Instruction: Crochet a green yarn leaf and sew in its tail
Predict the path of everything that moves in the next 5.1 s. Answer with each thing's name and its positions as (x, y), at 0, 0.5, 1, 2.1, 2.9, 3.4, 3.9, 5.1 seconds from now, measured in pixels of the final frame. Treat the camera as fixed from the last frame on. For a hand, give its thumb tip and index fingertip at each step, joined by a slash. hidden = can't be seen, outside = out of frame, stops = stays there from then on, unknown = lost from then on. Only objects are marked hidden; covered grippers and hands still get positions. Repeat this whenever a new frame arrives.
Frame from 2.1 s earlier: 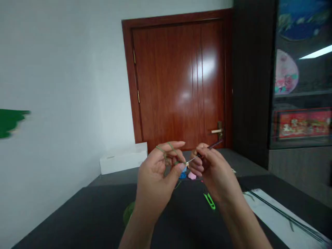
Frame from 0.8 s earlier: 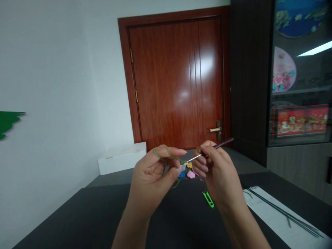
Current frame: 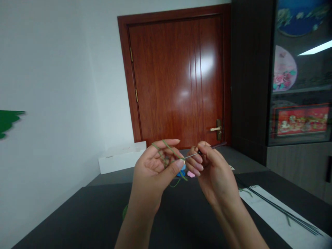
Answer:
crochet hook with dark handle: (205, 150) (206, 149) (217, 147) (216, 147) (197, 149) (189, 151) (199, 152) (211, 189)
left hand: (184, 160)/(177, 143) (183, 159)/(177, 144) (183, 157)/(175, 141) (183, 158)/(176, 139) (184, 160)/(180, 146) (187, 161)/(180, 142) (188, 163)/(170, 132) (188, 165)/(176, 141)
right hand: (197, 144)/(203, 156) (198, 142)/(202, 156) (203, 146)/(202, 152) (205, 143)/(203, 153) (194, 143)/(199, 153) (189, 145)/(194, 156) (183, 155)/(185, 155) (188, 159)/(187, 161)

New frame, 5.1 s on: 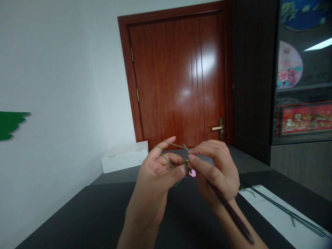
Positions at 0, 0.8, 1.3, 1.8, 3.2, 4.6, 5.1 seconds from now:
crochet hook with dark handle: (216, 191) (215, 142) (214, 152) (223, 193) (222, 150) (204, 150) (201, 152)
green yarn crochet leaf: (187, 163) (186, 160) (184, 160) (179, 160) (182, 158) (185, 172) (184, 162)
left hand: (191, 165)/(178, 139) (187, 163)/(178, 143) (187, 161)/(175, 144) (185, 160)/(173, 141) (182, 157)/(169, 137) (185, 173)/(184, 151) (189, 163)/(171, 135)
right hand: (190, 159)/(189, 161) (204, 145)/(202, 148) (202, 153)/(201, 154) (188, 163)/(188, 168) (200, 150)/(197, 154) (204, 148)/(199, 156) (191, 149)/(196, 160)

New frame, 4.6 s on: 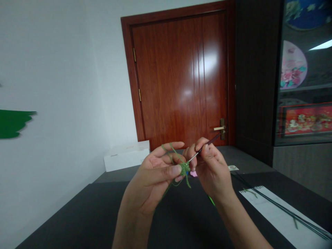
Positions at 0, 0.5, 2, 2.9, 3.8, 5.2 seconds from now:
crochet hook with dark handle: (204, 147) (201, 149) (206, 144) (194, 145) (207, 147) (211, 180)
green yarn crochet leaf: (185, 168) (184, 159) (184, 161) (184, 159) (185, 166) (183, 158)
left hand: (184, 169)/(184, 147) (188, 159)/(171, 132) (187, 161)/(179, 141) (187, 157)/(174, 134) (186, 164)/(184, 140) (188, 159)/(176, 138)
right hand: (204, 145)/(199, 153) (191, 145)/(196, 157) (200, 140)/(200, 150) (186, 143)/(189, 156) (208, 141)/(203, 150) (189, 158)/(187, 159)

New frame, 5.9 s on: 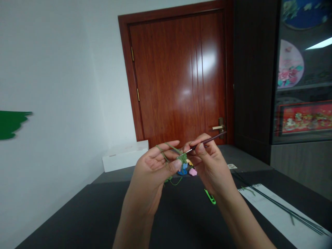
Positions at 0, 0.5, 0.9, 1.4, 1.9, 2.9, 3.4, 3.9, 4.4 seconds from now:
crochet hook with dark handle: (203, 142) (210, 141) (217, 144) (214, 179) (199, 195) (198, 148) (214, 187) (208, 144) (197, 146)
green yarn crochet leaf: (183, 158) (183, 158) (181, 158) (176, 161) (183, 160) (184, 160) (187, 163) (186, 167) (184, 162)
left hand: (186, 160)/(179, 144) (185, 160)/(179, 143) (184, 160)/(176, 144) (181, 160)/(173, 138) (185, 158)/(174, 139) (187, 162)/(178, 141) (189, 164)/(185, 142) (186, 168)/(185, 144) (187, 159)/(175, 134)
right hand: (197, 144)/(195, 147) (201, 144)/(200, 146) (198, 150)/(196, 151) (184, 166)/(180, 171) (185, 163)/(181, 171) (190, 145)/(194, 156) (189, 165)/(190, 172) (207, 142)/(203, 150) (190, 143)/(191, 156)

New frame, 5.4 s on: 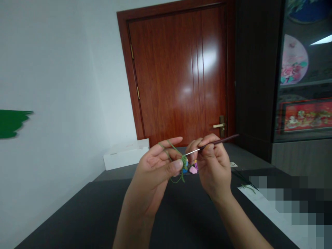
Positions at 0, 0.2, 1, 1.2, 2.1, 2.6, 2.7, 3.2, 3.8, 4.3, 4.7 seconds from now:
crochet hook with dark handle: (212, 144) (208, 143) (199, 147) (210, 155) (214, 166) (219, 174) (219, 170) (216, 174) (204, 146) (213, 145) (215, 144)
green yarn crochet leaf: (184, 163) (184, 162) (179, 153) (180, 153) (187, 155) (186, 155) (186, 155) (183, 154) (182, 156) stops
left hand: (185, 161)/(181, 140) (186, 160)/(182, 142) (183, 152)/(168, 132) (184, 153)/(171, 134) (189, 155)/(172, 134) (188, 152)/(172, 134) (188, 152)/(171, 134) (187, 152)/(169, 134) (185, 154)/(170, 132) (188, 155)/(172, 132) (188, 154)/(172, 132)
right hand: (208, 142)/(205, 148) (205, 140)/(202, 148) (188, 142)/(194, 151) (187, 153)/(192, 156) (195, 157)/(198, 159) (196, 157)/(200, 164) (196, 155)/(200, 162) (195, 160)/(198, 162) (204, 144)/(200, 150) (208, 144)/(205, 149) (208, 144)/(206, 149)

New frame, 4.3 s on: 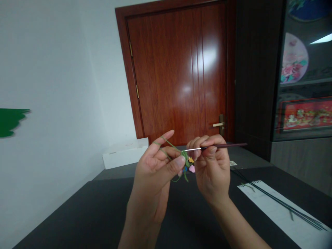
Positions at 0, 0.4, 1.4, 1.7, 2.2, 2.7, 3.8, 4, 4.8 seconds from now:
crochet hook with dark handle: (215, 146) (216, 145) (195, 145) (199, 144) (201, 143) (200, 143) (190, 150) (200, 148) (197, 147)
left hand: (189, 156)/(173, 133) (189, 155)/(173, 132) (186, 156)/(175, 136) (188, 157)/(175, 136) (189, 159)/(175, 136) (188, 159)/(175, 137) (188, 158)/(175, 135) (185, 156)/(171, 133) (190, 160)/(181, 140)
right hand: (209, 145)/(206, 150) (209, 145)/(207, 149) (192, 139)/(193, 150) (196, 137)/(198, 151) (196, 136)/(199, 149) (194, 138)/(199, 151) (187, 142)/(190, 152) (192, 143)/(195, 150) (191, 142)/(190, 154)

